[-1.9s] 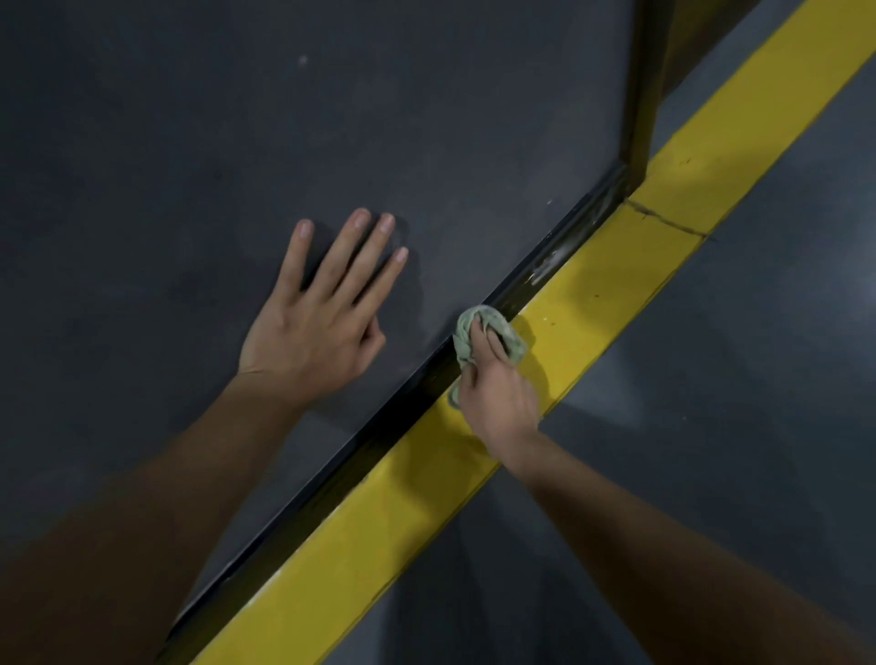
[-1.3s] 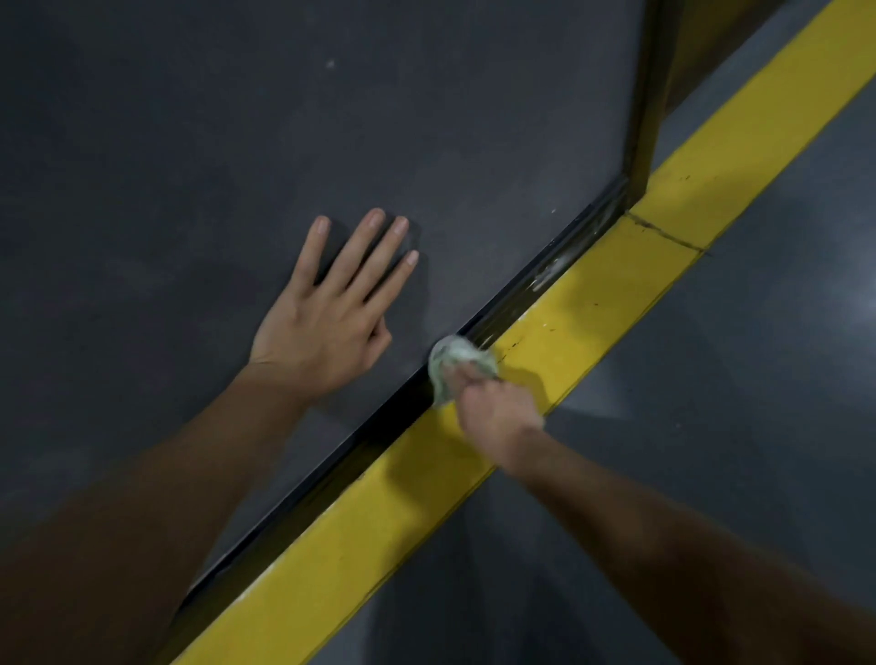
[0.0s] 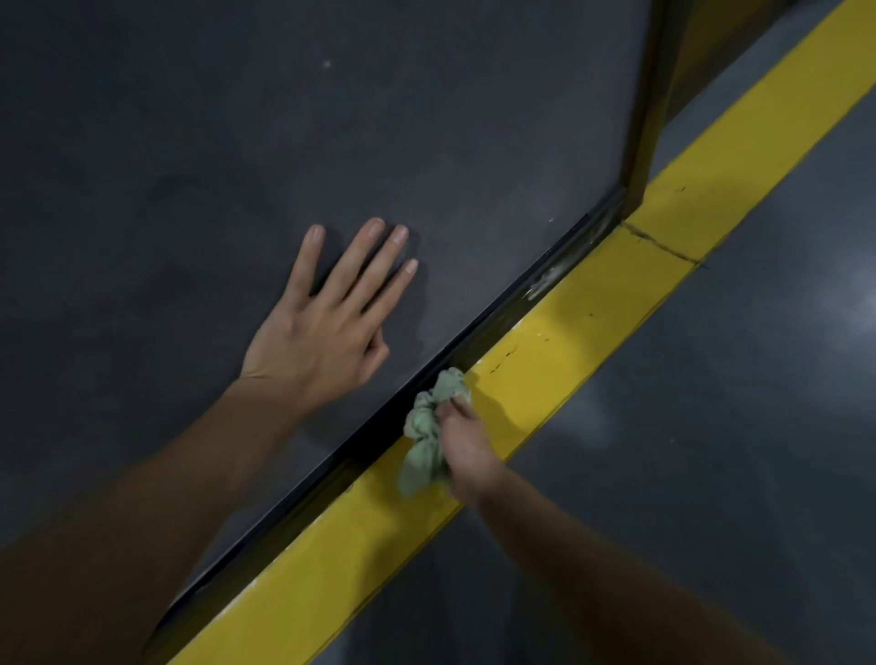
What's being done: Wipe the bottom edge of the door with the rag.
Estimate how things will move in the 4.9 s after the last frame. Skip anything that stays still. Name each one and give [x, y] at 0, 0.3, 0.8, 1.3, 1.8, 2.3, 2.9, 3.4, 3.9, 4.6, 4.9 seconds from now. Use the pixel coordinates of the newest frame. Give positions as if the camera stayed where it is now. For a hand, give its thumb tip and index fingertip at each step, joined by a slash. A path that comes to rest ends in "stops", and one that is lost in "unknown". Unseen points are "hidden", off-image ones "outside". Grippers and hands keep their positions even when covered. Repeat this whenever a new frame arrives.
light green rag: [430, 422] [476, 373] [510, 327] [517, 334] [527, 345] [566, 291] [578, 257] [571, 277] [583, 263] [587, 244] [530, 287]
left hand: [380, 319]/[416, 249] [379, 317]/[412, 249] [392, 318]/[418, 249] [392, 322]/[416, 248] [407, 294]/[441, 229] [487, 229]/[516, 163] [492, 218]/[516, 157] [489, 220]/[522, 153] [490, 222]/[521, 156] [491, 225]/[523, 156] [495, 231]/[522, 162]
right hand: [439, 407]/[431, 397] [487, 361]/[478, 351] [514, 320]/[504, 314] [523, 327]/[511, 321] [509, 329]/[523, 318] [567, 277]/[567, 268] [578, 247]/[569, 239] [576, 252]/[568, 250] [588, 265]/[594, 254] [593, 229]/[590, 228] [514, 307]/[522, 281]

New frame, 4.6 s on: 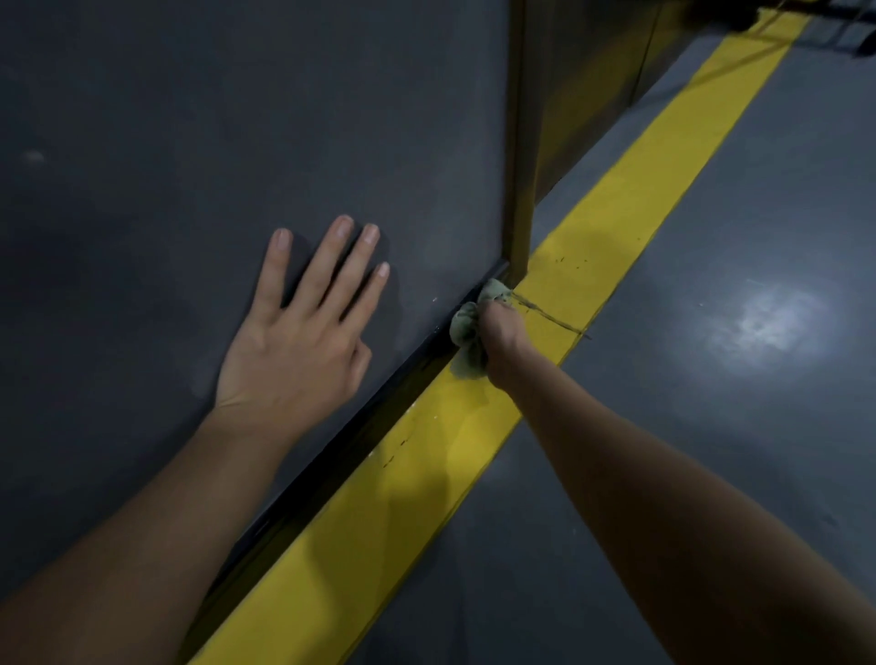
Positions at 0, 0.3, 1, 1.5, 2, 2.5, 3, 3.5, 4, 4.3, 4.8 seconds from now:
light green rag: [474, 324] [418, 371] [369, 442] [426, 487] [395, 562] [408, 569] [410, 481] [463, 371] [479, 312] [530, 296] [485, 295]
left hand: [354, 321]/[383, 247] [359, 328]/[384, 252] [315, 394]/[346, 334] [254, 436]/[304, 389] [211, 499]/[265, 450] [262, 491]/[287, 433] [373, 424]/[423, 442] [443, 366]/[450, 347] [411, 346]/[422, 323] [372, 409]/[391, 375] [373, 319]/[388, 270]
right hand: [479, 307]/[474, 308] [400, 397]/[410, 363] [371, 476]/[365, 420] [437, 445]/[411, 462] [393, 518]/[379, 521] [429, 503]/[374, 529] [378, 440]/[382, 461] [428, 392]/[459, 342] [472, 316]/[469, 312] [519, 296]/[534, 300] [474, 299]/[495, 284]

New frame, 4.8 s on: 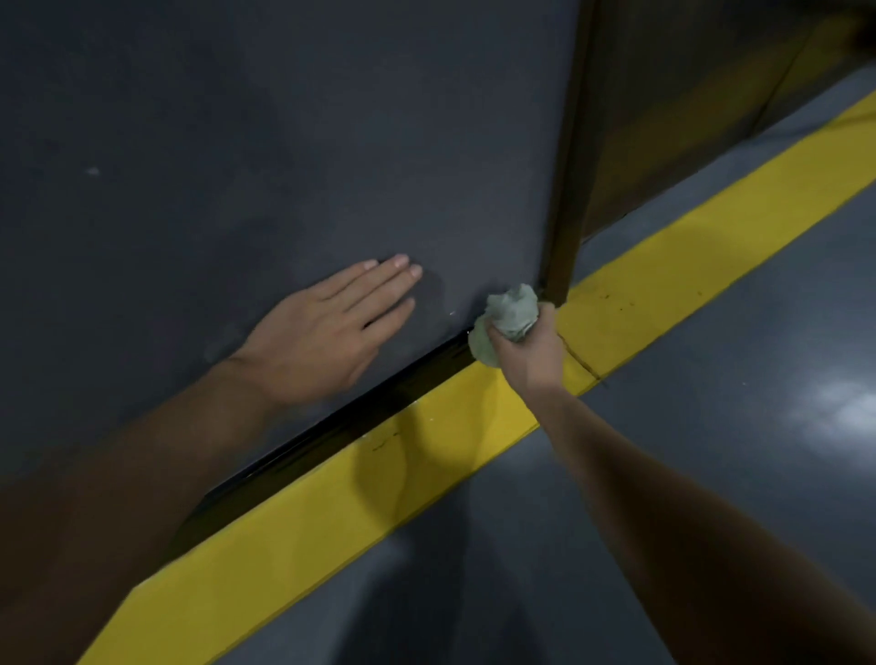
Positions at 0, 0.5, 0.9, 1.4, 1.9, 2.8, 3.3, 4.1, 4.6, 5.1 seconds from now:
light green rag: [504, 319] [492, 388] [566, 310] [487, 356] [528, 331] [430, 435] [481, 372] [404, 422] [284, 514] [386, 460]
left hand: [374, 327]/[402, 283] [384, 340]/[416, 282] [384, 341]/[416, 279] [388, 339]/[423, 279] [389, 341]/[425, 282] [388, 347]/[430, 297] [232, 408]/[270, 348] [176, 436]/[208, 377] [181, 440]/[205, 379] [179, 449]/[194, 389]
right hand: [491, 321]/[518, 310] [485, 387]/[513, 376] [553, 307]/[576, 304] [471, 375]/[501, 356] [524, 346]/[547, 325] [430, 453]/[442, 419] [469, 396]/[488, 381] [415, 449]/[426, 423] [304, 543]/[297, 492] [395, 478]/[408, 453]

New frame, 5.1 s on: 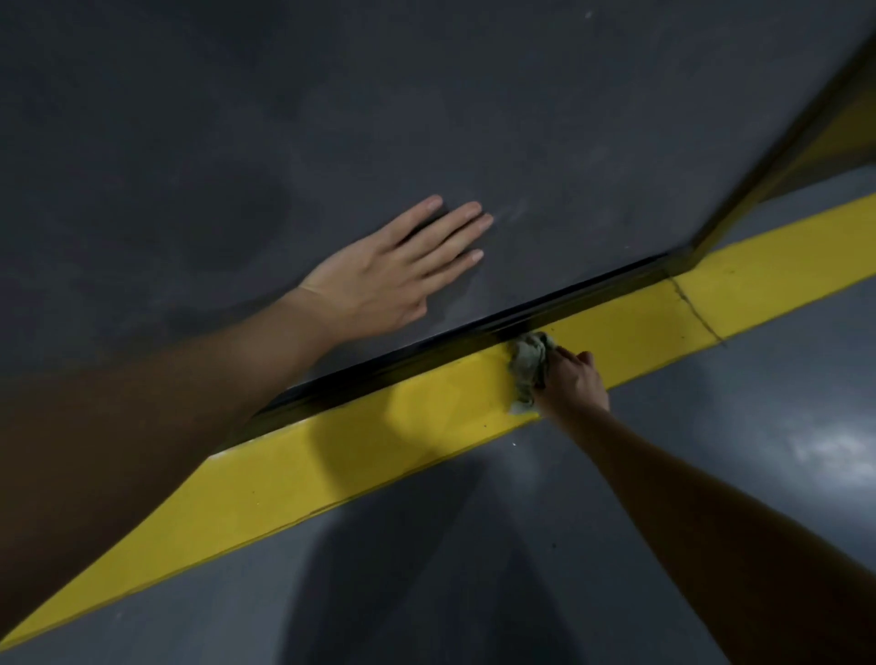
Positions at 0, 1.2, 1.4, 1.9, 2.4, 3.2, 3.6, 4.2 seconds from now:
light green rag: [528, 366] [430, 387] [480, 362] [351, 425] [485, 324] [390, 386] [388, 393] [298, 428]
left hand: [437, 295]/[488, 241] [262, 358]/[307, 287] [258, 342]/[298, 273] [220, 354]/[280, 293] [226, 331]/[262, 277] [237, 337]/[261, 284] [196, 364]/[230, 318] [39, 400]/[40, 353]
right hand: [539, 381]/[547, 365] [447, 410]/[446, 378] [485, 390]/[497, 361] [375, 437]/[360, 417] [474, 339]/[488, 329] [377, 396]/[400, 381] [363, 425]/[398, 401] [274, 458]/[302, 441]

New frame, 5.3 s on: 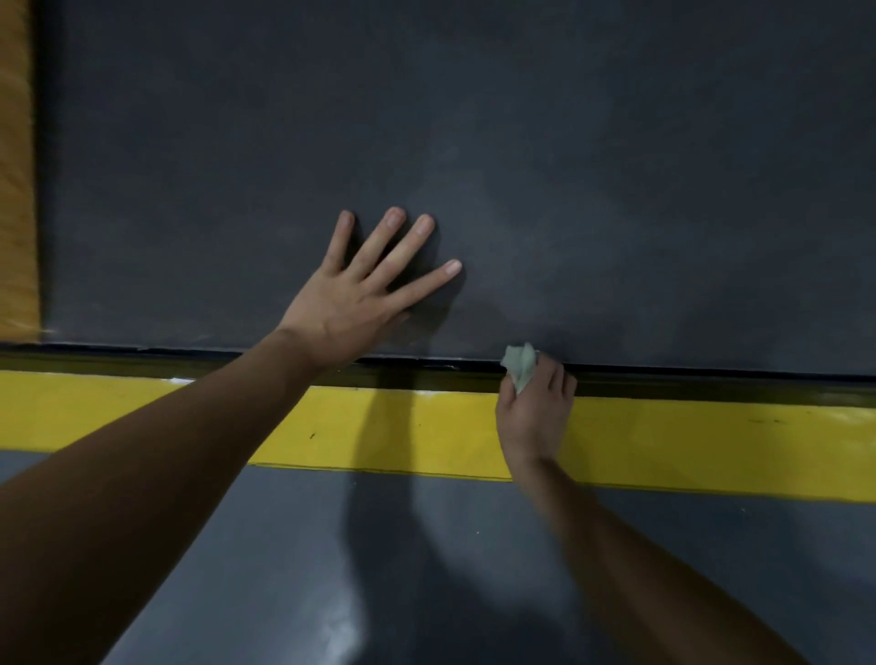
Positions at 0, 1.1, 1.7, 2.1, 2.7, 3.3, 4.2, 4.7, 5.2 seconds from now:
light green rag: [519, 365] [387, 413] [451, 411] [372, 413] [463, 420] [374, 416] [363, 429] [423, 410] [402, 402]
left hand: [407, 299]/[445, 252] [405, 296]/[437, 262] [367, 288]/[390, 243] [340, 286]/[344, 232] [339, 287]/[345, 237] [342, 292]/[348, 245] [331, 291]/[348, 248] [311, 307]/[347, 252] [276, 313]/[344, 266]
right hand: [513, 380]/[535, 362] [406, 435]/[393, 403] [448, 438]/[460, 408] [378, 426]/[382, 399] [467, 430]/[481, 409] [390, 426]/[378, 397] [387, 464]/[368, 435] [443, 420]/[444, 405] [422, 418]/[416, 408]

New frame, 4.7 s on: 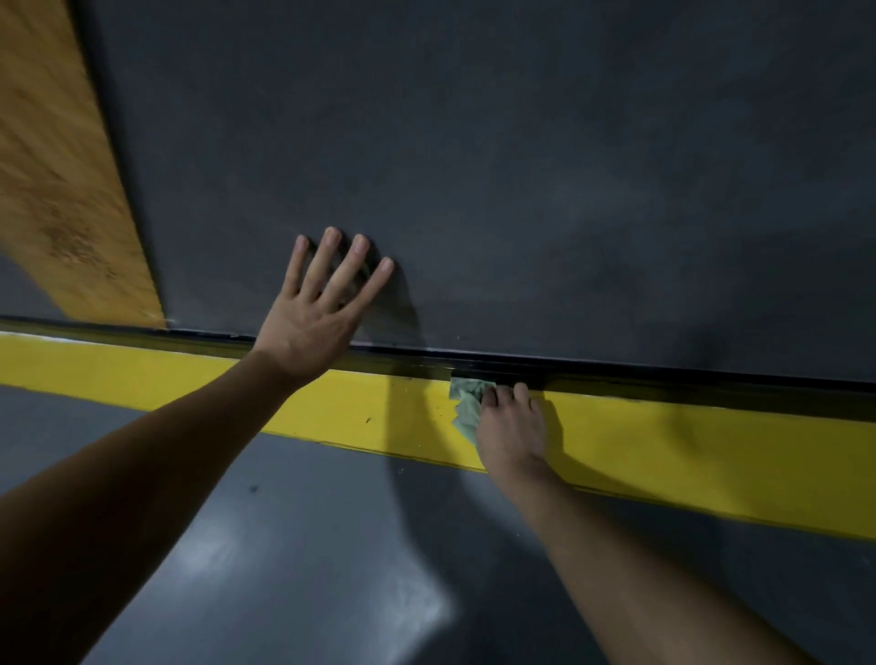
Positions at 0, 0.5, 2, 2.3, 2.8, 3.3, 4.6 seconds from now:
light green rag: [468, 404] [447, 395] [321, 388] [291, 382] [260, 385] [281, 388] [212, 376]
left hand: [353, 303]/[375, 253] [318, 311]/[376, 266] [253, 308]/[262, 282] [236, 299]/[261, 284] [157, 302]/[179, 271] [172, 300]/[183, 273] [149, 281]/[64, 217]
right hand: [488, 417]/[492, 401] [465, 413]/[463, 401] [313, 392]/[339, 383] [281, 410]/[303, 386] [252, 390]/[277, 375] [273, 400]/[293, 388] [219, 389]/[226, 371]

